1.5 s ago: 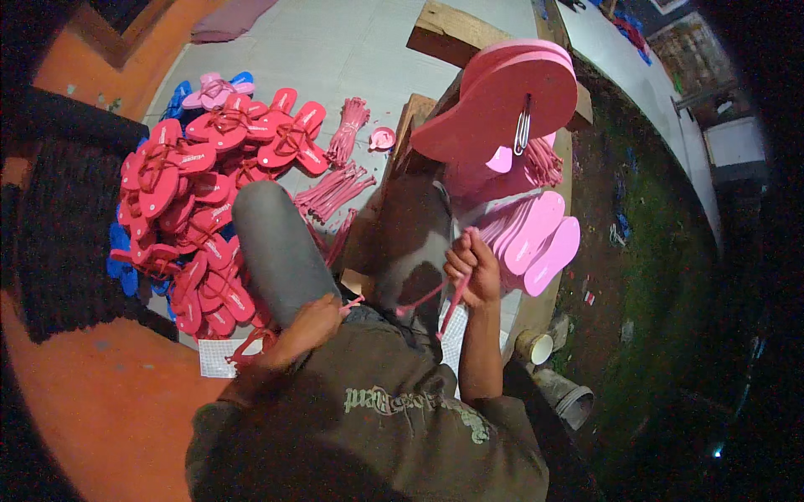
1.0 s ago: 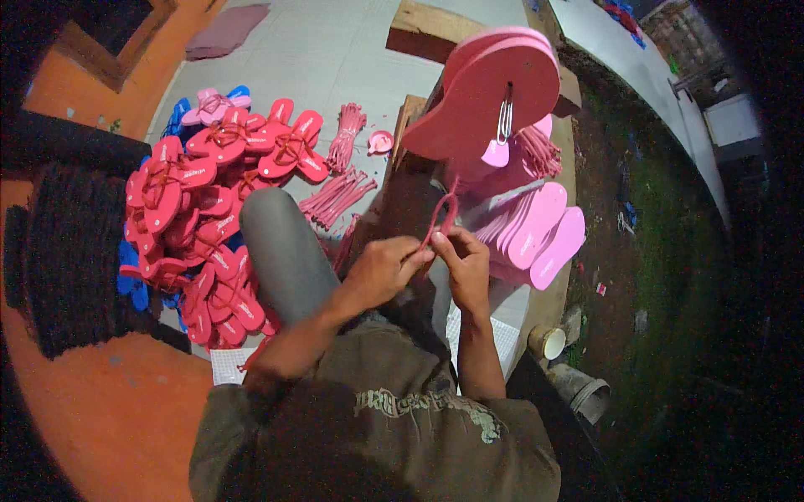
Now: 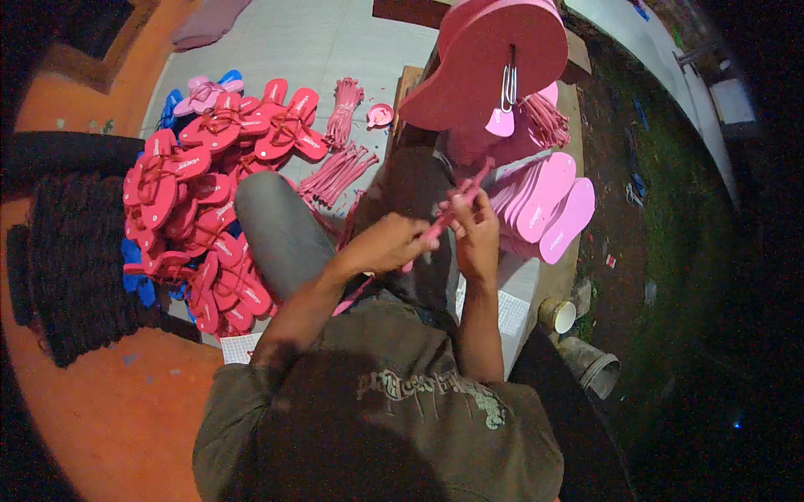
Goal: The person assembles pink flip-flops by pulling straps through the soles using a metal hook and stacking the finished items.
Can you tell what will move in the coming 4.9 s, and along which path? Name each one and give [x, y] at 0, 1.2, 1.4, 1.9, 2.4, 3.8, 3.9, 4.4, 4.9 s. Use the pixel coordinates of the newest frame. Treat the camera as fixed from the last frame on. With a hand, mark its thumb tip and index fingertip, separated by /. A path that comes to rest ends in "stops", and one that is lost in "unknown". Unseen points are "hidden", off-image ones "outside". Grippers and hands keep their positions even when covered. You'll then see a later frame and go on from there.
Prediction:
pink flip-flop sole: [490, 69] [490, 69] [490, 69] [490, 69] [490, 69] [481, 129] [462, 277] [456, 158] [394, 161]
pink Y-shaped strap: [427, 236] [432, 198] [483, 188] [499, 127] [494, 116] [436, 328] [429, 344] [444, 228] [398, 246]
pink Y-shaped strap: [470, 188] [429, 253] stops
left hand: [438, 245]/[425, 250] [425, 211]/[428, 192] [423, 192]/[423, 160] [397, 198]/[390, 170] [405, 219]/[402, 198] [490, 99]/[479, 90] [471, 182]/[469, 156] [381, 185]/[362, 163] [394, 168]/[389, 144]
right hand: [470, 191]/[452, 190] [436, 206]/[431, 192] [499, 163]/[496, 156] [502, 128]/[492, 126] [507, 119]/[503, 116] [518, 124]/[524, 100] [512, 189]/[514, 158] [505, 175]/[521, 160] [455, 201]/[467, 152]

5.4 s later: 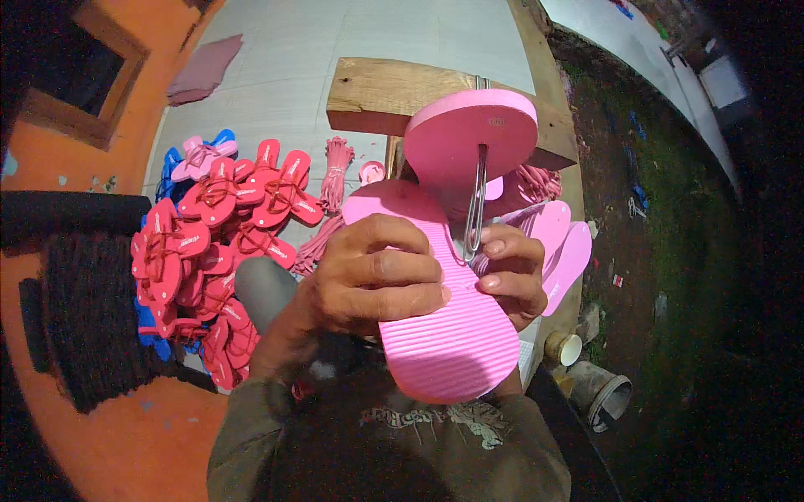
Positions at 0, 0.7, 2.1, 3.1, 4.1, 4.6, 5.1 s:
pink flip-flop sole: [433, 295] [476, 216] [450, 165] [456, 177] [457, 188] [452, 202] [446, 214]
pink Y-shaped strap: [383, 346] [396, 330] [413, 250] [451, 252] [457, 271] [439, 282] [440, 281]
left hand: [425, 315]/[442, 296] [447, 238]/[423, 195] [305, 298]/[351, 259] [497, 141]/[456, 107] [466, 130]/[456, 115] [440, 165]/[443, 157] [445, 237]/[438, 211]
right hand: [473, 311]/[476, 281] [504, 251]/[510, 223] [503, 279]/[498, 266] [494, 247]/[469, 231] [499, 209]/[480, 223] [506, 172]/[485, 157] [486, 226]/[469, 204]

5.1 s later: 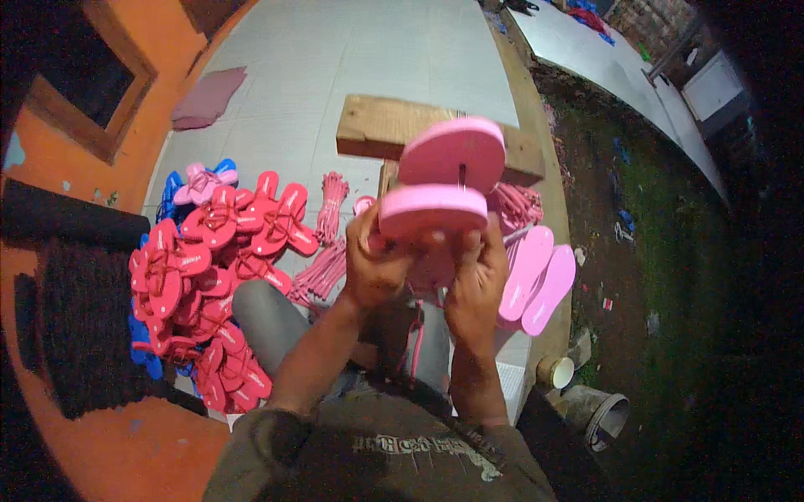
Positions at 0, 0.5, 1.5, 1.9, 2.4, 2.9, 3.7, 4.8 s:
pink flip-flop sole: [431, 230] [439, 279] [468, 299] [494, 193] [466, 181] [466, 177] [460, 173] [472, 172]
pink Y-shaped strap: [427, 286] hidden hidden hidden [398, 248] [410, 242] [386, 227] [454, 233]
left hand: [430, 246]/[423, 224] [431, 301]/[431, 279] [430, 294]/[443, 274] [429, 205]/[432, 182] [366, 244]/[363, 223] [400, 218]/[408, 214] [339, 181]/[344, 174] [445, 224]/[449, 236]
right hand: [465, 233]/[451, 219] [456, 275]/[448, 261] [482, 315]/[464, 272] [487, 224]/[501, 195] [465, 183]/[506, 156] [473, 178]/[493, 152] [473, 177]/[497, 155] [477, 166]/[486, 139]

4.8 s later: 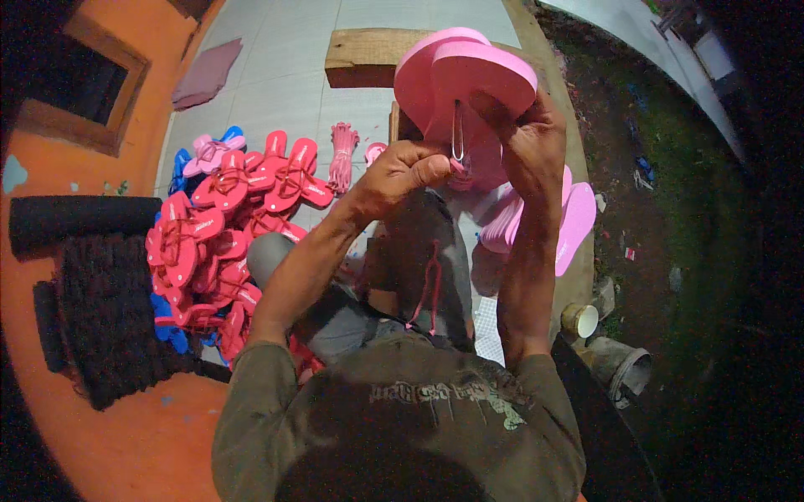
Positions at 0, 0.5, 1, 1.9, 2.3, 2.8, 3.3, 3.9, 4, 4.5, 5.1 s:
pink flip-flop sole: [475, 110] [475, 120] [473, 155] [478, 242] [450, 212] [404, 225] [403, 222] [393, 252] [389, 261] [398, 282] [407, 279]
pink Y-shaped strap: [459, 173] [456, 176] [460, 183] [466, 254] [440, 219] [409, 238] [407, 224] [404, 256] [396, 259] [400, 278] [421, 273]
left hand: [448, 164]/[455, 177] [437, 137]/[455, 161] [460, 96]/[455, 85] [461, 225]/[446, 175] [363, 226]/[371, 204] [344, 208]/[344, 201] [347, 190]/[351, 191] [375, 208]/[374, 194] [384, 208]/[380, 192] [410, 221]/[404, 220] [413, 227]/[406, 220]
right hand: [478, 103]/[486, 75] [480, 97]/[487, 71] [482, 134]/[487, 102] [496, 229]/[493, 203] [527, 197]/[513, 172] [478, 222]/[484, 198] [478, 214]/[479, 212] [434, 253]/[440, 238] [412, 250]/[419, 234] [408, 262]/[398, 276] [433, 242]/[435, 232]

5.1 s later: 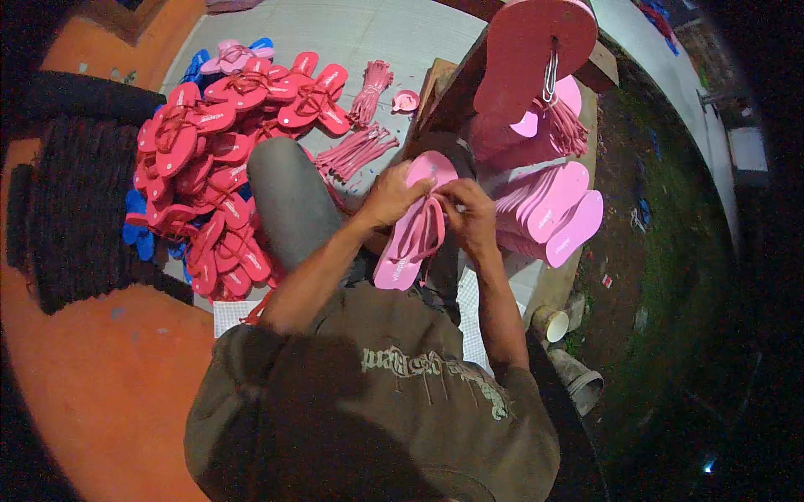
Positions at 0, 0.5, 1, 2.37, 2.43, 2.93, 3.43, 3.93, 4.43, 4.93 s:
pink flip-flop sole: [415, 223] [349, 157] [384, 198] [408, 176] stops
pink flip-flop sole: [530, 56] [530, 56] [530, 56] [527, 45] [532, 49] [526, 87] [521, 169] [451, 115] [528, 154] [538, 130]
pink Y-shaped strap: [425, 223] [355, 159] hidden hidden hidden hidden hidden hidden hidden hidden
pink Y-shaped strap: hidden [432, 240] [443, 231] [516, 105] [523, 93] [530, 90] [485, 233] [468, 209] hidden hidden
left hand: [426, 177]/[419, 170] [345, 115]/[338, 113] [382, 170]/[362, 170] [521, 105]/[520, 93] [525, 98]/[525, 83] [550, 44]/[528, 38] [467, 219]/[449, 191] [426, 109]/[430, 97] [519, 170]/[528, 139] [528, 147]/[543, 116]
right hand: [444, 195]/[449, 186] [456, 205]/[460, 201] [489, 211]/[489, 206] [557, 16]/[555, 23] [557, 14]/[556, 21] [563, 51]/[547, 48] [535, 197]/[551, 175] [518, 183]/[534, 166] [548, 176]/[544, 151] [564, 163]/[558, 133]

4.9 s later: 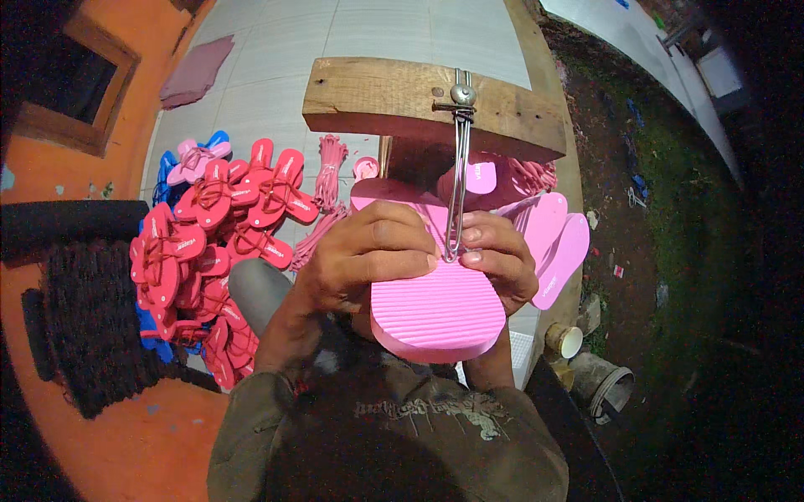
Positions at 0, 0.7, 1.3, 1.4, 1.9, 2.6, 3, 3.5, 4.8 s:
pink flip-flop sole: [430, 276] [435, 142] [416, 173] [416, 173] [416, 173] [416, 168] [424, 164] [442, 213] [443, 291]
pink Y-shaped strap: hidden [366, 282] [403, 254] [401, 256] [415, 238] [421, 257] [411, 254] [447, 256] [408, 322]
left hand: [422, 297]/[430, 262] [381, 143]/[320, 129] [371, 281]/[374, 261] [342, 298]/[351, 274] [353, 125]/[336, 153] [499, 87]/[456, 64] [490, 87]/[458, 72] [452, 123]/[458, 106] [403, 305]/[401, 274]
right hand: [472, 295]/[466, 253] [446, 175]/[461, 179] [417, 323]/[419, 319] [443, 327]/[446, 312] [511, 227]/[484, 211] [473, 243]/[440, 236] [452, 227]/[427, 230] [507, 174]/[487, 151] [449, 297]/[445, 277]

